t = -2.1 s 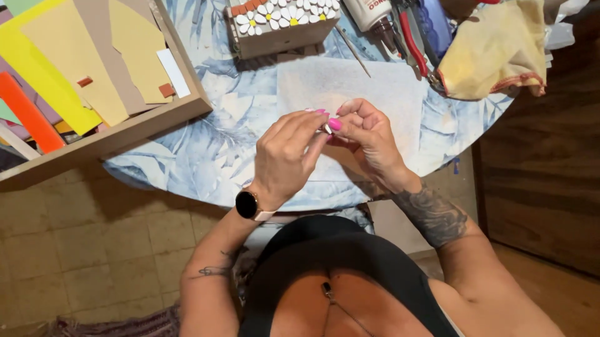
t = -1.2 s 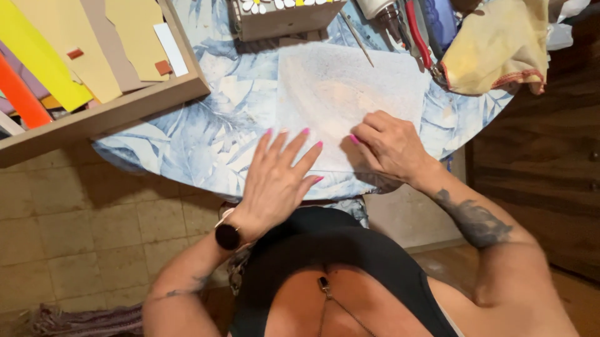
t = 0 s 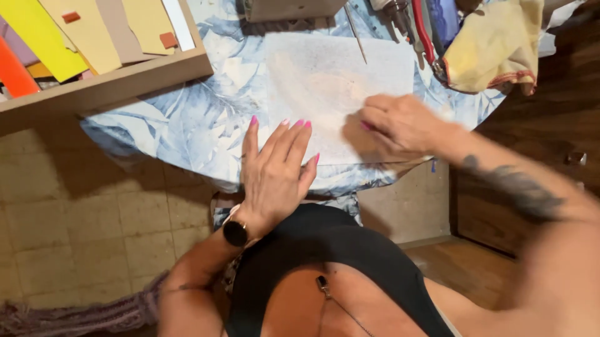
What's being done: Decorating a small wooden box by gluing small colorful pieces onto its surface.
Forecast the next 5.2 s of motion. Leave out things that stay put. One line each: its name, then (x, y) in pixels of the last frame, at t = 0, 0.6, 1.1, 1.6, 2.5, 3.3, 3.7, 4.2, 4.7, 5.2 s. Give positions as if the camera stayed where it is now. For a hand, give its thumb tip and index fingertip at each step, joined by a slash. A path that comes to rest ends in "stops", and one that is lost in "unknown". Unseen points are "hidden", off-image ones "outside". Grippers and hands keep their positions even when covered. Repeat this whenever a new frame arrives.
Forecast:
left hand: (318, 155)/(312, 126) (325, 143)/(327, 128) (305, 166)/(300, 143) (308, 177)/(299, 145) (321, 140)/(323, 127) (304, 176)/(297, 146) (307, 174)/(299, 144) (313, 138)/(313, 124) (310, 153)/(303, 134) (306, 172)/(297, 139)
right hand: (368, 133)/(373, 128) (330, 131)/(336, 144) (337, 146)/(340, 143) (303, 139)/(309, 132) (331, 124)/(330, 140) (268, 56)/(280, 64) (382, 113)/(383, 109) (322, 129)/(314, 132) (338, 133)/(341, 127) (275, 88)/(289, 96)

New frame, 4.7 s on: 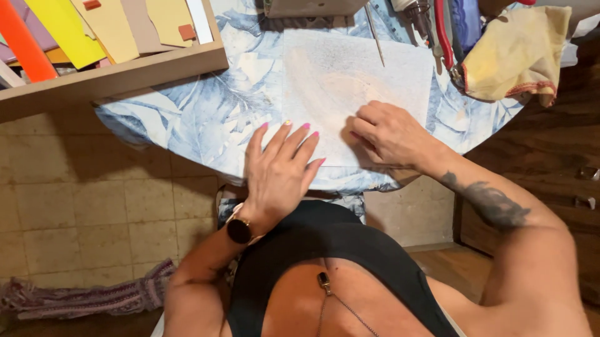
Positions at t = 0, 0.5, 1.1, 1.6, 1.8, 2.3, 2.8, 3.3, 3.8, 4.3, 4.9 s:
small white petal-shaped tile: hidden hidden (345, 135) hidden hidden hidden (354, 140) (350, 142) hidden hidden (359, 143)
left hand: (322, 156)/(317, 136) (316, 174)/(310, 141) (342, 145)/(347, 121) (341, 154)/(339, 129) (316, 170)/(315, 146) (320, 178)/(314, 147) (348, 154)/(350, 130) (346, 149)/(353, 134) (341, 151)/(336, 131) (323, 171)/(318, 143) (350, 161)/(357, 129)
right hand: (351, 137)/(355, 130) (291, 88)/(304, 97) (349, 132)/(349, 143) (349, 137)/(347, 141) (363, 140)/(367, 138) (302, 118)/(312, 114) (359, 140)/(361, 152) (352, 137)/(355, 150) (352, 140)/(350, 144) (287, 68)/(298, 75) (366, 147)/(358, 150)

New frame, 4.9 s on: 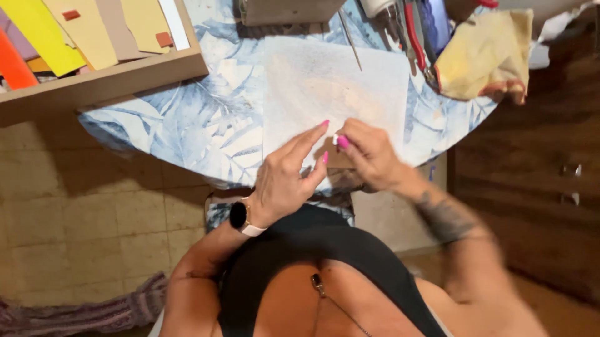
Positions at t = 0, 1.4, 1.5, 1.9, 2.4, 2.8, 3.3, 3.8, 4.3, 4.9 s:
small white petal-shaped tile: (336, 140) hidden hidden hidden (330, 128) (329, 128) (329, 135) (330, 131) (329, 135) hidden
left hand: (326, 157)/(330, 125) (295, 163)/(299, 146) (303, 167)/(298, 146) (320, 154)/(324, 120) (324, 139)/(333, 117) (324, 133)/(334, 118) (326, 106)/(344, 123) (330, 138)/(334, 121) (326, 140)/(329, 127) (311, 163)/(305, 143)
right hand: (342, 144)/(335, 148) (268, 85)/(280, 93) (273, 99)/(286, 102) (341, 135)/(338, 142) (339, 131)/(330, 141) (336, 129)/(325, 142) (335, 135)/(325, 148) (338, 133)/(330, 145) (335, 131)/(326, 150) (291, 124)/(296, 124)

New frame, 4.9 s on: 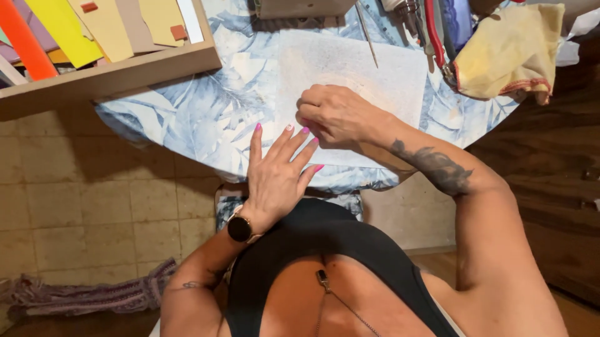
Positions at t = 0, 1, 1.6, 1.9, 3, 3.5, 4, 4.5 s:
left hand: (321, 162)/(316, 141) (322, 169)/(317, 142) (322, 170)/(315, 142) (321, 169)/(314, 142) (346, 149)/(350, 142) (329, 176)/(336, 153) (334, 156)/(340, 140) (339, 155)/(347, 140)
right hand: (302, 121)/(308, 121) (370, 122)/(370, 127) (304, 118)/(314, 115) (354, 130)/(358, 127) (358, 133)/(347, 136) (298, 115)/(307, 116) (364, 128)/(353, 125) (360, 129)/(347, 131)

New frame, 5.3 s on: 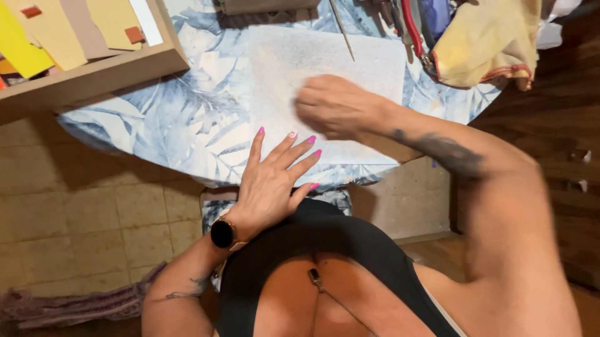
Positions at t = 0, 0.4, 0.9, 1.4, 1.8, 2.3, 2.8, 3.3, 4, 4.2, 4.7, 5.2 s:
small white petal-shaped tile: hidden hidden (335, 136) (343, 69) (332, 29) (318, 31) (319, 36) (317, 39) (322, 34) (326, 32) (301, 23) (281, 11)
white Congo glue bottle: outside outside outside outside outside outside outside (486, 7) outside outside outside outside
left hand: (313, 183)/(319, 154) (316, 163)/(323, 145) (336, 154)/(339, 141) (343, 75)/(345, 67) (333, 37)/(330, 27) (314, 34)/(313, 29) (316, 37)/(312, 32) (315, 40)/(310, 38) (324, 38)/(317, 30) (327, 41)/(324, 31) (294, 22)/(314, 28) (277, 3)/(279, 22)
right hand: (302, 118)/(308, 117) (349, 132)/(337, 130) (339, 134)/(328, 131) outside outside (447, 24)/outside (439, 30)/outside (435, 46)/outside (436, 8)/outside outside outside (301, 12)/(291, 9)

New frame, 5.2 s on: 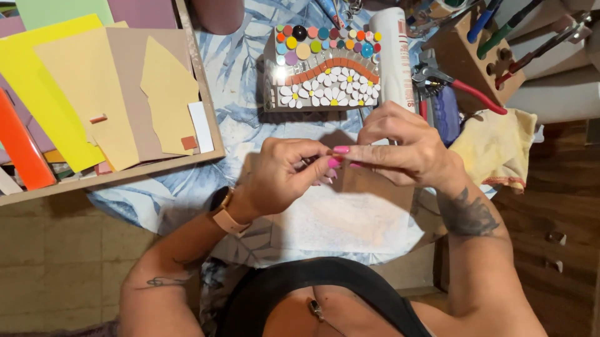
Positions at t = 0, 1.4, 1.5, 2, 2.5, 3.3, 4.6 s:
small white petal-shaped tile: (336, 155) (303, 104) stops
left hand: (336, 155)/(334, 165) (263, 123)/(269, 74) (263, 123)/(272, 76) (266, 122)/(275, 81) (272, 122)/(279, 81) (293, 104)/(261, 56) (295, 101)/(266, 55)
right hand: (354, 160)/(345, 155) (307, 104)/(308, 95) (306, 104)/(308, 93) (304, 105)/(315, 101) (302, 102)/(316, 101) (333, 102)/(325, 94) (323, 110)/(313, 99)

